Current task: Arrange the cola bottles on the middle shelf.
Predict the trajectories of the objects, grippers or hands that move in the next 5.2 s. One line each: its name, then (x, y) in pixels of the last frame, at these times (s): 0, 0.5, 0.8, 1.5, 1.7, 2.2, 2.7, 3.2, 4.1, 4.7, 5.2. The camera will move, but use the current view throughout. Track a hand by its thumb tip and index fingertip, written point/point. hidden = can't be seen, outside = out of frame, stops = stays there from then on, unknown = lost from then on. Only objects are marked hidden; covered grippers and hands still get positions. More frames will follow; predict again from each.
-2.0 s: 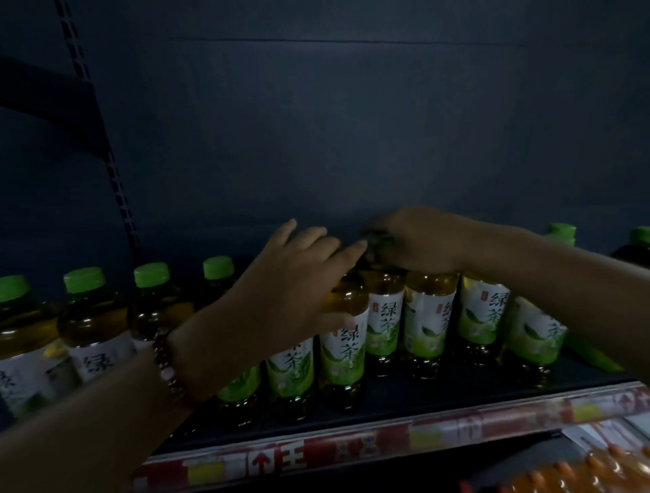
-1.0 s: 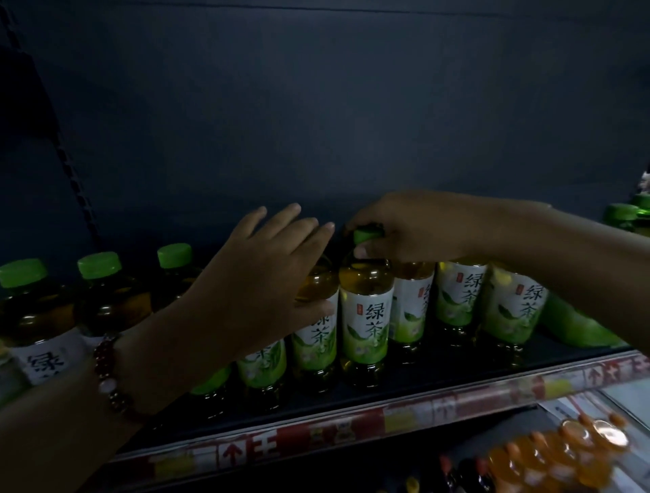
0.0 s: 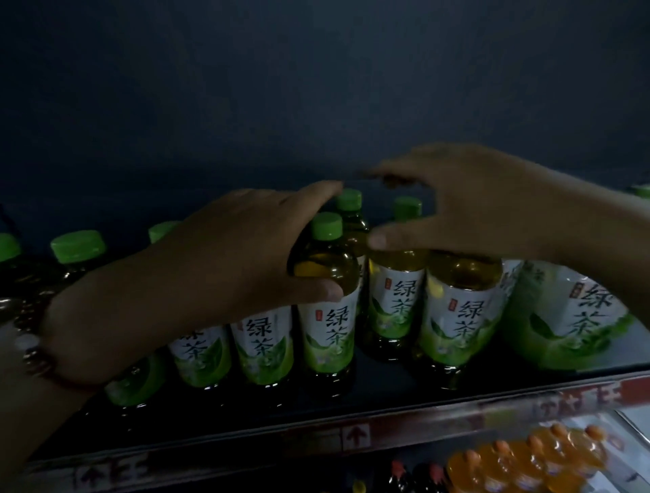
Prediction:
small green tea bottle: (353, 244) (353, 244) (353, 244) (392, 292) (389, 306) (387, 312) stops
small green tea bottle: (396, 285) (396, 285) (396, 285) (396, 285) (396, 285) (396, 285) (396, 285) (433, 277) (576, 268) stops
small green tea bottle: (459, 305) (459, 305) (459, 305) (459, 305) (459, 305) (459, 305) (459, 305) (459, 305) (494, 279) (516, 298) (555, 323)
left hand: (339, 287)/(353, 187) (352, 301)/(347, 196) (354, 299)/(346, 195) (351, 290)/(347, 193) (349, 298)/(342, 199) (373, 297)/(357, 183) (434, 302)/(410, 183) (433, 300)/(407, 190) (487, 282)/(481, 186) (487, 282)/(480, 181) (600, 271)/(573, 159)
right hand: (372, 244)/(357, 177) (404, 266)/(390, 193) (418, 251)/(409, 182) (391, 235)/(374, 213) (394, 246)/(373, 214) (405, 231)/(394, 170) (488, 256)/(468, 209) (434, 221)/(428, 215) (496, 211)/(474, 204) (525, 218)/(493, 204) (648, 243)/(598, 200)

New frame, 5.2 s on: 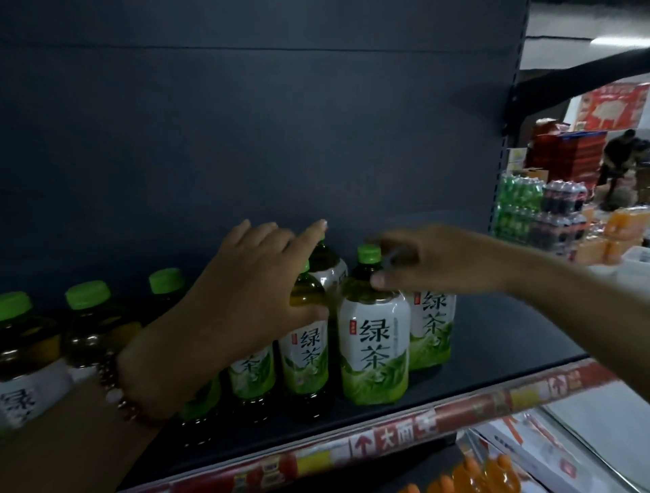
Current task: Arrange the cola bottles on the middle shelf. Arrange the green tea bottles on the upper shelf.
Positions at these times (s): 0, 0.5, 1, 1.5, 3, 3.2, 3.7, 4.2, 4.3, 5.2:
large green tea bottle: (432, 320) (432, 320) (427, 298) (425, 311) (426, 314) (426, 314) (426, 314) (426, 314) (426, 314) hidden
large green tea bottle: (328, 274) (328, 274) (328, 274) (328, 274) (375, 252) (433, 263) (493, 291) (484, 300) (482, 299) hidden
left hand: (339, 310)/(321, 215) (371, 303)/(342, 216) (362, 346)/(354, 266) (355, 345)/(351, 267) (437, 311)/(421, 260) (437, 308)/(420, 260) (441, 310)/(420, 264) (431, 314)/(417, 268) (430, 316)/(416, 266) outside/(481, 446)
right hand: (371, 282)/(359, 245) (387, 267)/(372, 220) (416, 275)/(414, 256) (415, 286)/(417, 268) (373, 236)/(371, 226) (408, 235)/(408, 227) (480, 245)/(466, 239) (472, 248)/(465, 225) (475, 246)/(471, 219) outside/(521, 452)

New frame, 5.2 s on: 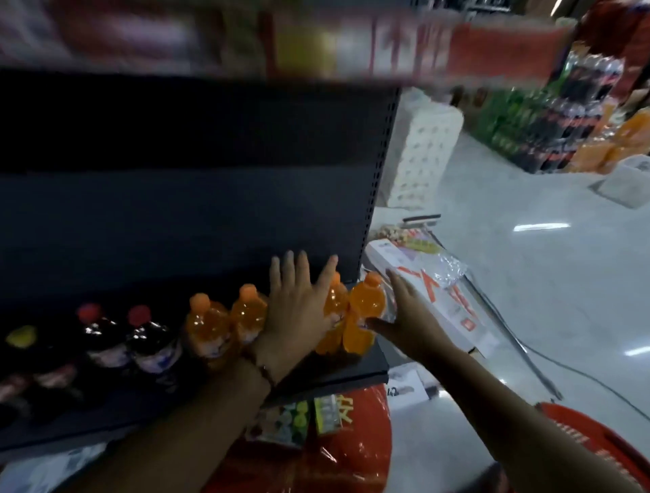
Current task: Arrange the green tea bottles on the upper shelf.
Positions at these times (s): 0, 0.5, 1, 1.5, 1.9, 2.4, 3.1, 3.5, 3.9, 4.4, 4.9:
orange soda bottle: (364, 313) (364, 308) (372, 318) (372, 335) stops
orange soda bottle: (333, 313) (333, 313) (333, 313) (333, 313) (336, 314) (339, 312) (347, 313) stops
orange soda bottle: (250, 317) (250, 317) (250, 317) (250, 317) (250, 317) (250, 317) (256, 337) (259, 353) (258, 364) (259, 373) (161, 431)
orange soda bottle: (209, 330) (209, 330) (209, 330) (209, 330) (209, 330) (209, 330) (215, 342) (216, 333) (221, 340) (220, 341) (222, 348)
left hand: (341, 310)/(331, 251) (347, 323)/(345, 282) (352, 335)/(355, 295) (339, 338)/(340, 285) (312, 336)/(310, 291) (320, 339)/(316, 297) (240, 372)/(191, 347) (235, 370)/(200, 352) (239, 381)/(214, 356) (239, 379)/(210, 355) (230, 393)/(213, 368)
right hand: (366, 320)/(384, 266) (348, 351)/(368, 320) (359, 364)/(378, 332) (376, 346)/(410, 310) (329, 306)/(328, 285) (335, 306)/(327, 282) (243, 314)/(242, 285) (247, 320)/(255, 303) (251, 323)/(243, 299) (250, 320)/(240, 296) (250, 322)/(241, 294)

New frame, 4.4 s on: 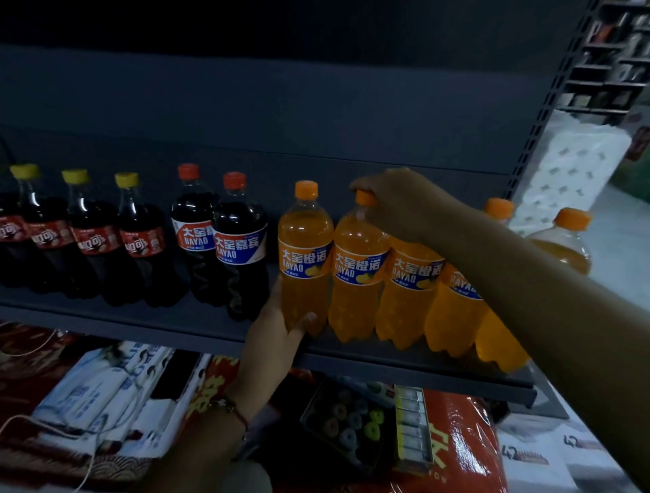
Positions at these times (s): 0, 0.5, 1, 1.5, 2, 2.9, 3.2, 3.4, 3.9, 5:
orange soda bottle: (359, 268) (220, 270) (220, 270) (220, 270) (220, 270) (220, 270) (220, 270) hidden hidden hidden
orange soda bottle: (305, 259) (306, 259) (301, 267) (295, 275) (295, 275) (295, 275) (295, 275) (295, 275) (295, 275) hidden
red-capped Dayao cola bottle: (241, 247) (241, 247) (228, 247) (245, 251) (245, 254) (251, 254) (248, 261) stops
red-capped Dayao cola bottle: (197, 236) (197, 236) (189, 234) (199, 238) (198, 243) (203, 246) (202, 254) stops
yellow-capped Coca-Cola bottle: (143, 241) (143, 241) (143, 241) (143, 241) (143, 241) (143, 241) (143, 241) (142, 242) (155, 247) (153, 253)
yellow-capped Coca-Cola bottle: (95, 238) (95, 238) (95, 238) (95, 238) (95, 238) (95, 238) (95, 238) (97, 239) (116, 242) (117, 248)
left hand: (317, 311)/(291, 269) (303, 318)/(291, 282) (203, 278)/(175, 237) (206, 282)/(181, 239) (199, 291)/(184, 240) (211, 304)/(181, 247) (113, 287)/(79, 252) (119, 284)/(74, 252) (130, 290)/(111, 259) (83, 282)/(63, 261)
right hand: (357, 209)/(349, 183) (357, 211)/(352, 176) (209, 194)/(220, 153) (229, 197)/(250, 196) (228, 200)/(238, 174) (234, 201)/(242, 167) (115, 178)/(125, 138) (92, 194)/(101, 156) (120, 201)/(129, 197) (24, 195)/(33, 173)

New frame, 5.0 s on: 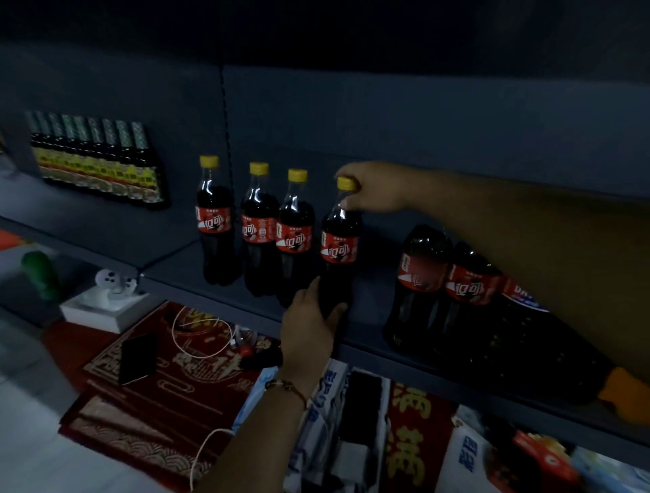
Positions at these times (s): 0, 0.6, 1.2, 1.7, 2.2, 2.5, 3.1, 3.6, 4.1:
yellow-capped Coca-Cola bottle: (339, 247) (377, 264) stops
yellow-capped Coca-Cola bottle: (295, 238) (294, 238) (332, 251) stops
yellow-capped Coca-Cola bottle: (259, 230) (259, 230) (259, 230) (260, 229) (293, 239) (301, 242) stops
yellow-capped Coca-Cola bottle: (214, 221) (214, 221) (214, 221) (214, 221) (214, 221) (214, 221) (219, 220) (260, 231) (268, 234)
left hand: (344, 301)/(318, 275) (314, 290)/(276, 264) (331, 307)/(313, 275) (278, 269)/(241, 254) (302, 292)/(288, 264) (310, 294)/(293, 262) (239, 269)/(218, 259) (267, 284)/(262, 267) (267, 289)/(263, 264)
right hand: (339, 206)/(336, 185) (372, 213)/(364, 197) (377, 220)/(359, 191) (332, 202)/(320, 175) (333, 205)/(321, 180) (333, 205)/(321, 179) (334, 204)/(320, 179) (281, 184)/(305, 169) (287, 197)/(293, 180)

